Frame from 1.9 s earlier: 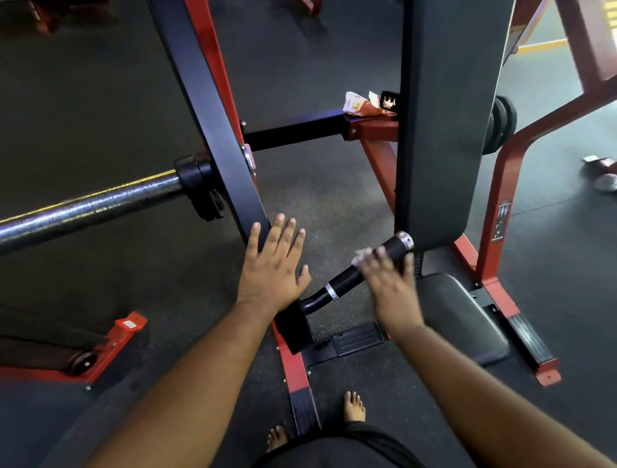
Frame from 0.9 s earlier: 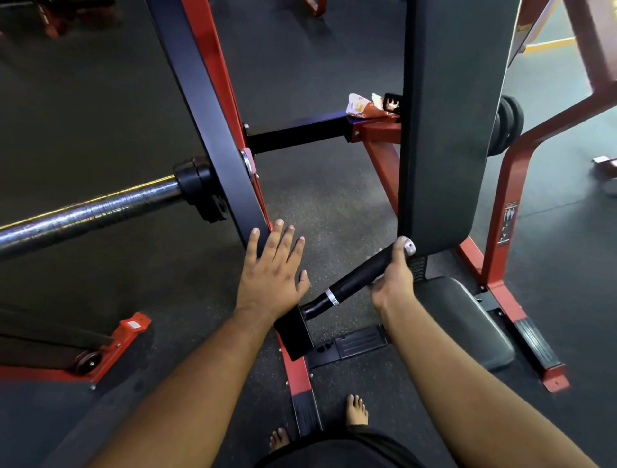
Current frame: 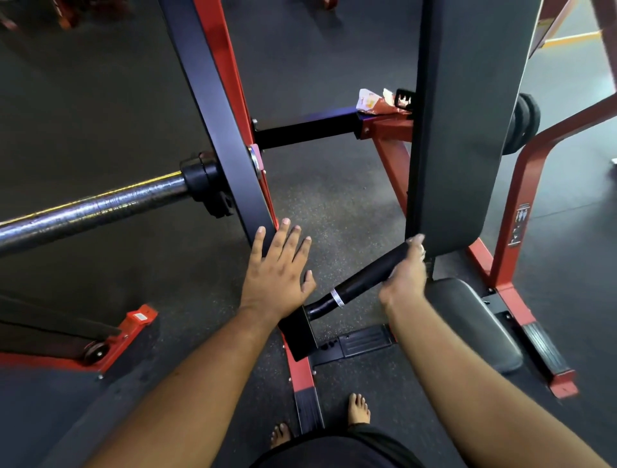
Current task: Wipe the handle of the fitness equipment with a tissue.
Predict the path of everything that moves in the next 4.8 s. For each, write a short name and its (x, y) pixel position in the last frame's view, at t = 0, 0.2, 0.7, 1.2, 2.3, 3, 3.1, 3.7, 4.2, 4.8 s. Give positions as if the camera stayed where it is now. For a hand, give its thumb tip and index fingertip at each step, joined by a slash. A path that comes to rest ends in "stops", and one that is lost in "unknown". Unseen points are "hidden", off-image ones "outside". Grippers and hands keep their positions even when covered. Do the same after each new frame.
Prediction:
white tissue: (356, 300) (349, 304) (356, 296) (382, 289) (389, 280) (358, 268) (356, 274) (380, 256) (390, 248) (366, 264)
right hand: (416, 231)/(399, 240) (369, 260)/(347, 274) (371, 280)/(355, 282) (387, 281)/(382, 275) (400, 249)/(385, 252) (384, 251)/(361, 263) (392, 250)/(365, 263) (429, 233)/(391, 245) (433, 228)/(402, 240) (403, 244)/(374, 257)

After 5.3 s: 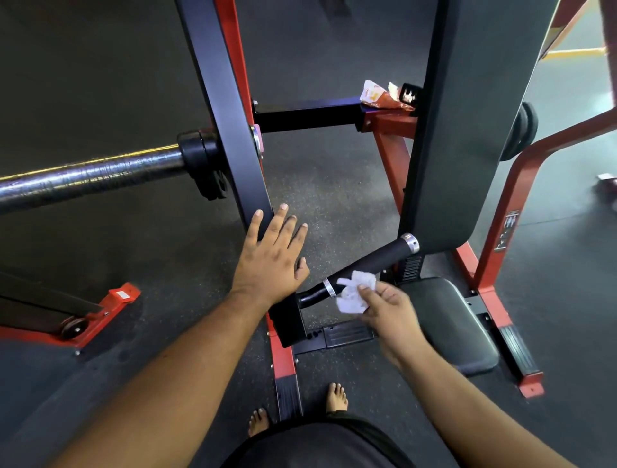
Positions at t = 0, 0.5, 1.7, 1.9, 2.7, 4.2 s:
white tissue: (354, 292) (327, 290) (332, 285) (396, 242) hidden hidden
right hand: (362, 287)/(351, 283) (347, 304)/(330, 275) (326, 324)/(336, 275) (375, 272)/(403, 233) (321, 322)/(330, 271) (310, 307)/(302, 283)

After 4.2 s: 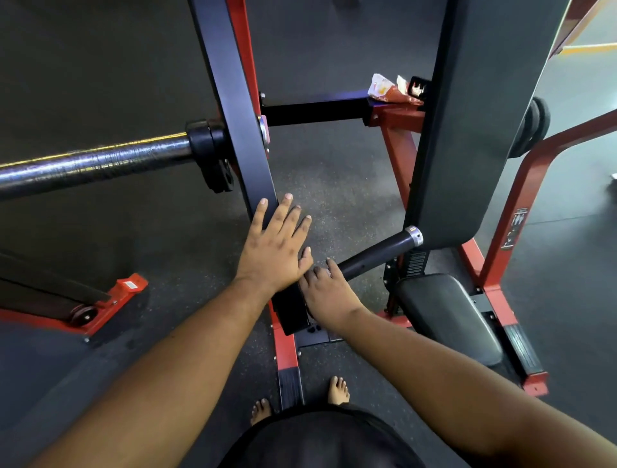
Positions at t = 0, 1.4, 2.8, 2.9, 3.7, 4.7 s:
white tissue: hidden (385, 238) (337, 270) (347, 291) (353, 251) hidden
right hand: (313, 297)/(305, 274) (399, 266)/(390, 229) (342, 265)/(332, 271) (342, 282)/(339, 286) (372, 278)/(359, 245) (337, 298)/(352, 265)

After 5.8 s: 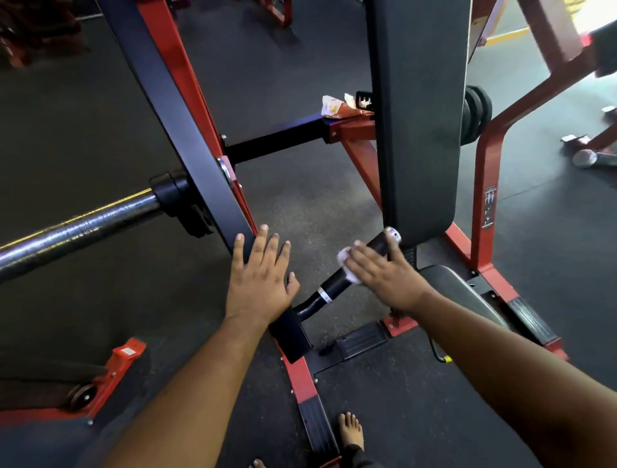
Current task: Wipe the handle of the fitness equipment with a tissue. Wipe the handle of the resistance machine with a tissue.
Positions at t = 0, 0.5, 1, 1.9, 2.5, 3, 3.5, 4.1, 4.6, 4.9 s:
white tissue: (347, 262) (352, 300) (330, 307) outside outside outside outside outside outside outside
left hand: (289, 272)/(281, 242) (291, 276)/(281, 238) (263, 349)/(260, 299) outside outside outside outside outside outside outside
right hand: (378, 276)/(350, 251) (370, 313)/(351, 290) (326, 310)/(325, 326) outside/(1, 410) outside outside outside outside outside outside

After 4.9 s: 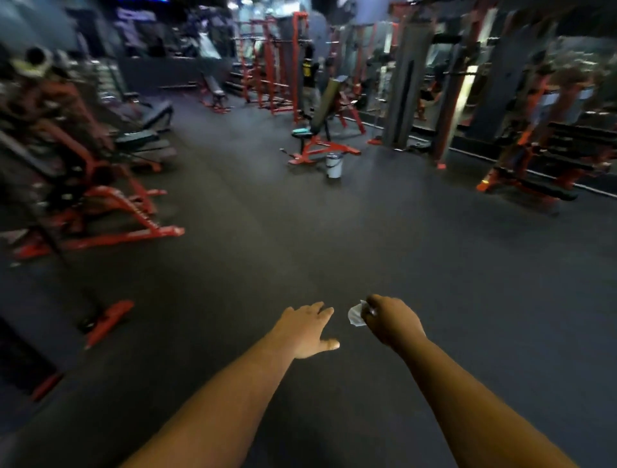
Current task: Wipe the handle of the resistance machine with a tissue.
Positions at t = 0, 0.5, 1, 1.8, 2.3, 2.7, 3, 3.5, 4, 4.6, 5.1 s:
white tissue: (359, 314) (243, 270) (75, 314) outside hidden hidden hidden hidden hidden hidden hidden
left hand: (338, 341)/(331, 303) (239, 302)/(218, 278) (90, 343)/(40, 329) outside unknown
right hand: (368, 306)/(366, 307) (246, 265)/(249, 267) (82, 308)/(82, 304) outside outside unknown

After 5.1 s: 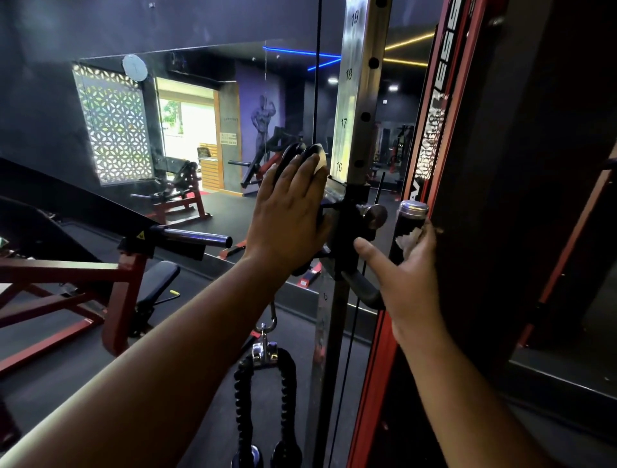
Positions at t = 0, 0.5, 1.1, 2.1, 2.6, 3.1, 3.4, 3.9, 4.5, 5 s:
white tissue: (409, 241) (407, 250) (387, 250) (405, 280) (390, 234) (398, 242) (423, 290) (385, 303) hidden hidden
right hand: (358, 240)/(406, 213) (359, 247)/(399, 225) (373, 252)/(378, 249) (374, 273)/(380, 264) (381, 233)/(393, 226) (383, 249)/(404, 231) (429, 298)/(426, 275) (397, 292)/(377, 270) (368, 296)/(411, 257) (367, 314)/(403, 266)

